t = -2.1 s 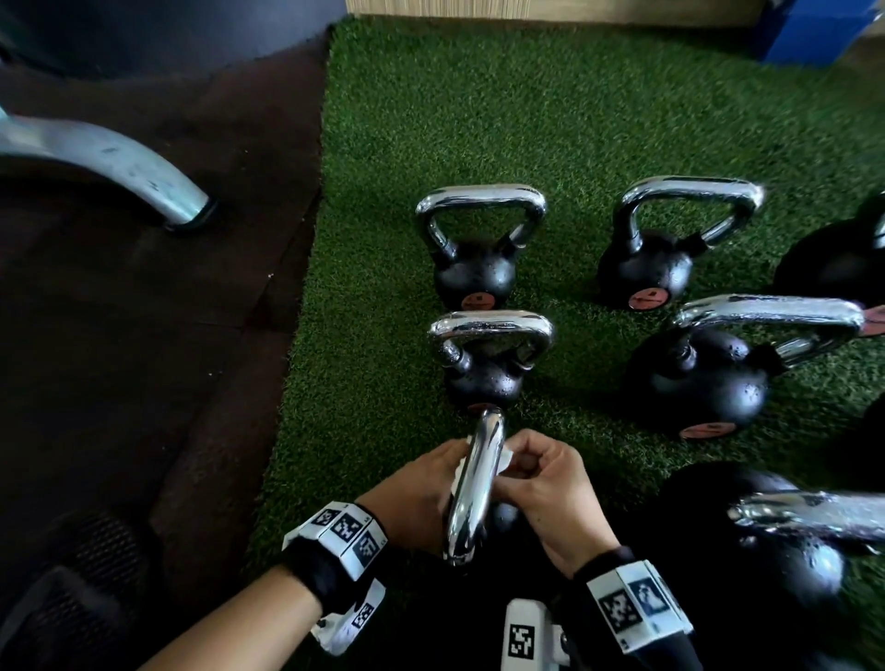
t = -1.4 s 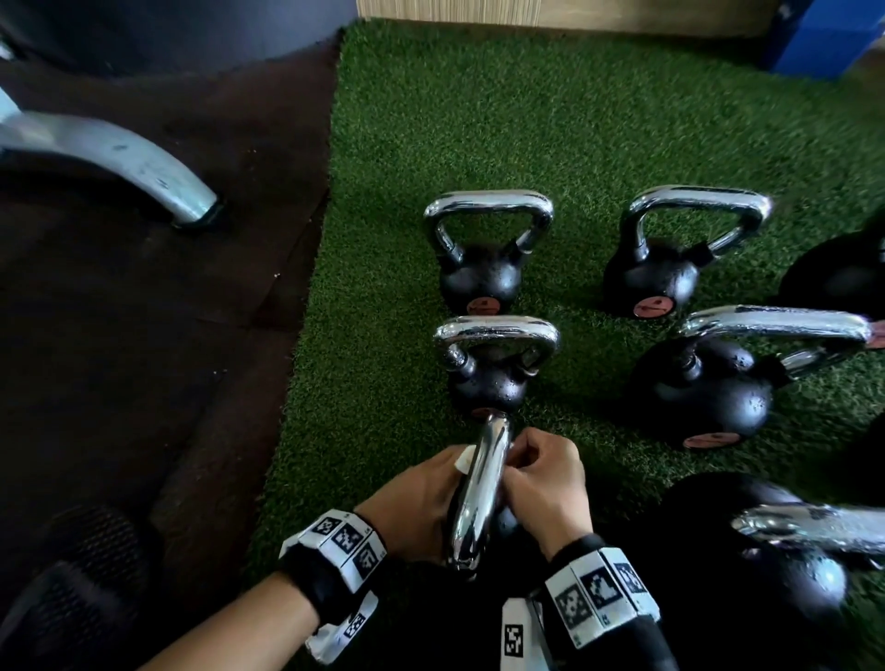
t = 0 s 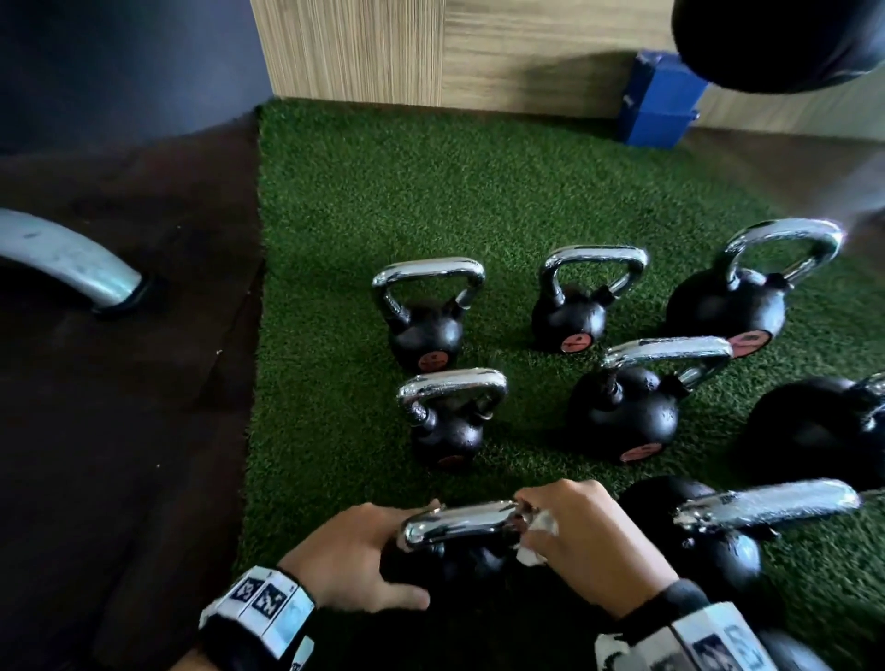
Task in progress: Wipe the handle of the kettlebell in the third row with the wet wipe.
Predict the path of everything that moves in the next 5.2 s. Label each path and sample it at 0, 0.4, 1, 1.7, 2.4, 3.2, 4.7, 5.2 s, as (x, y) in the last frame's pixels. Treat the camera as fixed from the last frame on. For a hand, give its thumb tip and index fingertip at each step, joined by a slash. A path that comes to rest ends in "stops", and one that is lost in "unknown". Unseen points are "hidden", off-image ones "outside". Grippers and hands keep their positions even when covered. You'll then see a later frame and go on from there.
white wet wipe: (536, 535) (523, 416) (476, 371) (484, 377) (512, 404) (466, 357) (431, 388) (401, 416)
black kettlebell with chrome handle: (449, 418) (449, 414) (448, 415) (447, 413) (449, 416) (448, 392) (462, 418) (453, 419)
left hand: (436, 595)/(457, 515) (438, 456)/(413, 415) (468, 433)/(454, 413) (468, 430)/(454, 402) (465, 432)/(452, 410) (411, 343)/(426, 334) (422, 399)/(433, 372) (400, 423)/(405, 400)
right hand: (529, 538)/(524, 520) (510, 423)/(502, 406) (473, 370)/(468, 356) (479, 360)/(491, 378) (507, 403)/(501, 393) (473, 360)/(472, 342) (473, 430)/(487, 415) (471, 428)/(485, 415)

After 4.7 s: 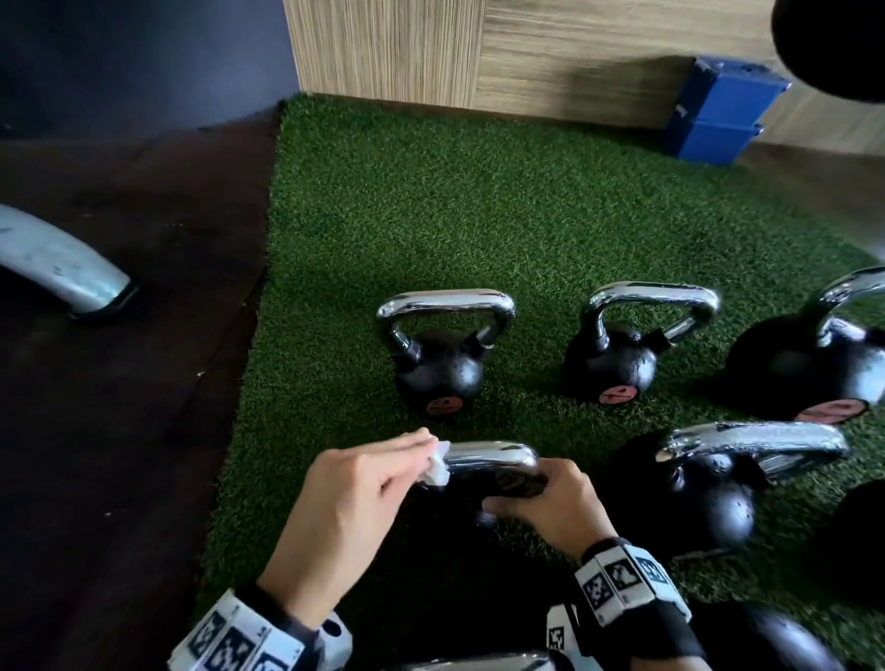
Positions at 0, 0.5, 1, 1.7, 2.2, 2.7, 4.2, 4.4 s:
white wet wipe: (436, 465) (396, 487) (411, 464) (465, 436) (472, 416) (493, 476) (474, 419) (491, 417)
left hand: (423, 478)/(439, 444) (394, 494)/(402, 470) (413, 463)/(419, 449) (472, 440)/(460, 432) (479, 415)/(479, 405) (490, 481)/(480, 464) (462, 433)/(453, 391) (450, 448)/(448, 411)
right hand: (486, 508)/(505, 490) (484, 507)/(502, 491) (511, 541)/(532, 536) (485, 498)/(480, 460) (499, 498)/(494, 462) (491, 503)/(488, 470) (469, 442)/(469, 401) (487, 433)/(488, 402)

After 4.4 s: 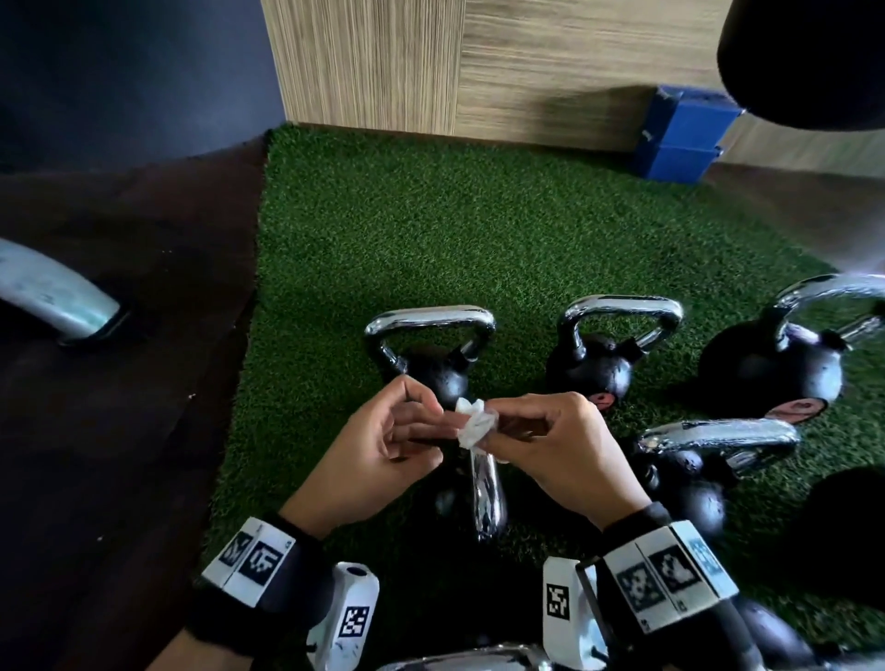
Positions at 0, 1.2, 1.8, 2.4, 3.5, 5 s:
white wet wipe: (474, 423) (491, 421) (474, 419) (450, 468) (477, 482) (453, 439)
black kettlebell with chrome handle: (470, 493) (467, 481) (461, 473) (452, 469) (459, 481) (466, 483)
left hand: (437, 454)/(434, 419) (486, 541)/(469, 430) (476, 530)/(475, 449) (473, 525)/(479, 468) (475, 543)/(464, 489) (474, 545)/(485, 454)
right hand: (470, 437)/(471, 409) (488, 428)/(481, 414) (493, 426)/(476, 407) (452, 483)/(466, 466) (463, 502)/(447, 483) (485, 447)/(481, 453)

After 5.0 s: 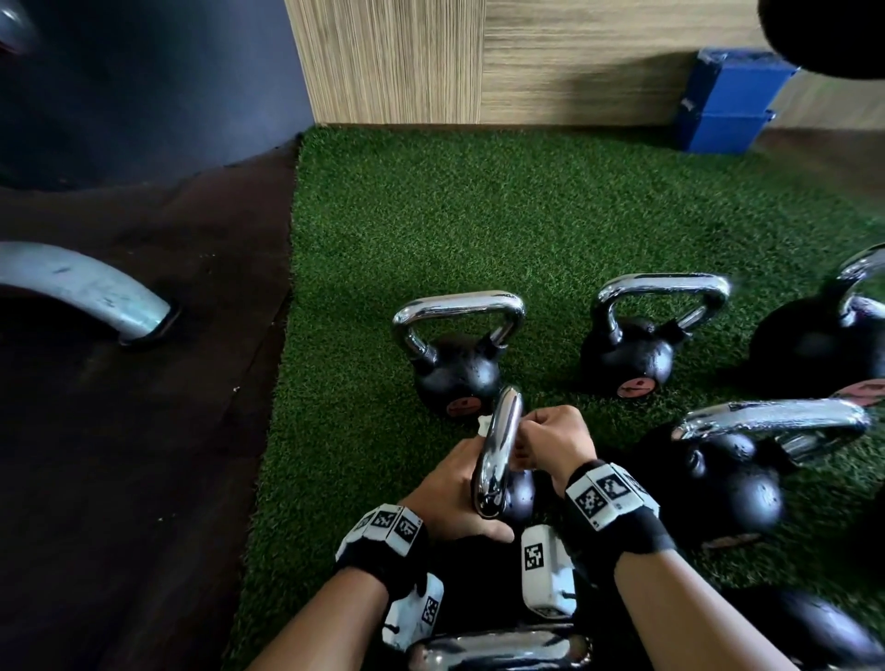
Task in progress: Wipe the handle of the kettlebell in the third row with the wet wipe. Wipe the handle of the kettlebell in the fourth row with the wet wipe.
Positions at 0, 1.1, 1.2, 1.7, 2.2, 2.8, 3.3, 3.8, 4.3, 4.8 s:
white wet wipe: (485, 426) (527, 435) (526, 453) (537, 470) (512, 309) (510, 274) (461, 292) (504, 294) (528, 316) (530, 340)
black kettlebell with chrome handle: (499, 470) (486, 472) (476, 474) (475, 484) (488, 462) stops
black kettlebell with chrome handle: (458, 357) (458, 357) (458, 357) (458, 357) (451, 351) (449, 349) (445, 340) (447, 328) (450, 320) (456, 317)
left hand: (509, 532)/(518, 440) (468, 500)/(458, 447) (448, 487)/(444, 447) (422, 519)/(439, 465) (459, 366)/(451, 343) (451, 359)/(445, 356) (451, 361)/(448, 354) (452, 357)/(451, 349) (453, 355)/(452, 335) (397, 346)/(419, 319)
right hand: (518, 434)/(513, 440) (526, 439)/(527, 423) (531, 451)/(544, 445) (534, 476)/(521, 440) (520, 313)/(496, 298) (509, 277)/(503, 260) (469, 291)/(458, 284) (520, 297)/(506, 292) (528, 314)/(528, 313) (527, 336)/(529, 336)

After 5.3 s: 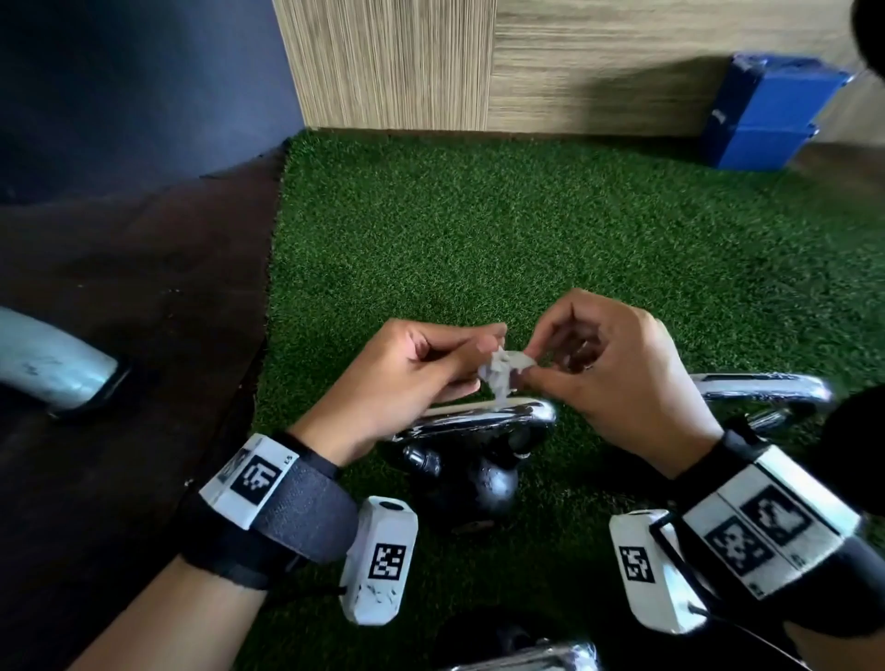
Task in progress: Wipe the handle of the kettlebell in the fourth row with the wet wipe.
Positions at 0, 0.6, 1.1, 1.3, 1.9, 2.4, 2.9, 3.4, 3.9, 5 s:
white wet wipe: (503, 371) (500, 410) (470, 421) (447, 432) (381, 445) (393, 463) (448, 398) (464, 378) (465, 373) (445, 527)
left hand: (488, 345)/(503, 334) (498, 405)/(501, 382) (462, 406)/(473, 412) (441, 424)/(461, 411) (370, 451)/(379, 424) (405, 480)/(400, 459) (446, 388)/(439, 382) (470, 373)/(462, 367) (461, 380)/(469, 361) (459, 545)/(448, 516)
right hand: (509, 375)/(536, 351) (566, 459)/(547, 412) (502, 467)/(516, 438) (503, 465)/(522, 441) (502, 465)/(517, 444) (496, 474)/(505, 441) (527, 508)/(506, 511) (470, 479)/(470, 439) (473, 480)/(471, 439) (474, 484)/(480, 441)

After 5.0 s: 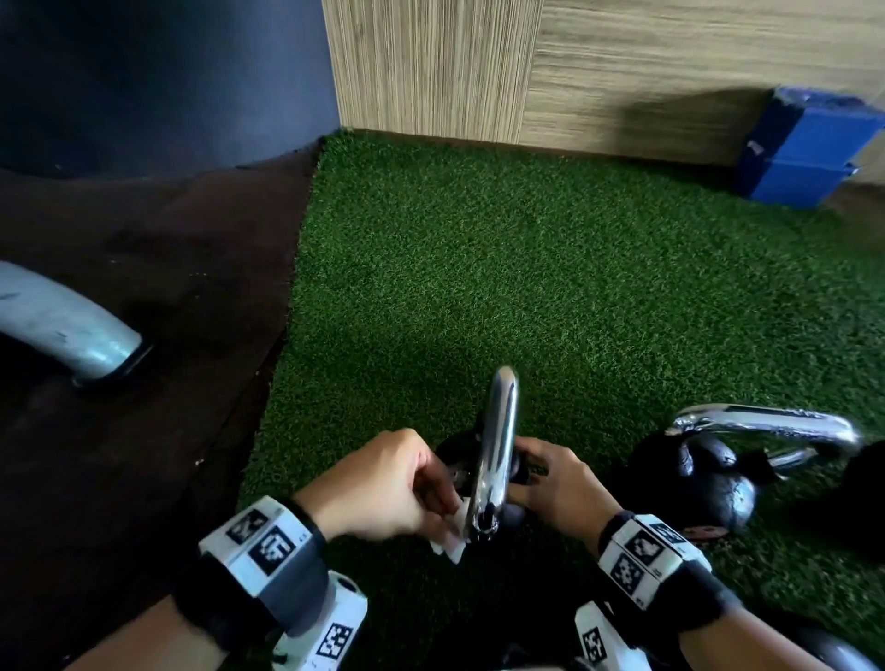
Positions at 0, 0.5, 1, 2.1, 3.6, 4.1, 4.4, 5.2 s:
white wet wipe: (452, 533) (451, 382) (506, 378) (513, 395) (463, 468) (473, 478) (474, 480) (474, 407)
black kettlebell with chrome handle: (487, 466) (484, 466) (484, 466) (484, 465) (465, 435) (472, 454) (475, 457) (482, 463)
left hand: (465, 552)/(456, 522) (450, 397)/(437, 383) (468, 356)/(496, 369) (504, 541)/(488, 415) (480, 515)/(497, 446) (474, 537)/(485, 467) (476, 542)/(489, 488) (470, 547)/(482, 418)
right hand: (483, 492)/(491, 450) (514, 397)/(514, 368) (508, 386)/(514, 365) (501, 395)/(501, 394) (473, 469)/(468, 456) (481, 483)/(468, 484) (476, 492)/(455, 481) (481, 420)/(478, 411)

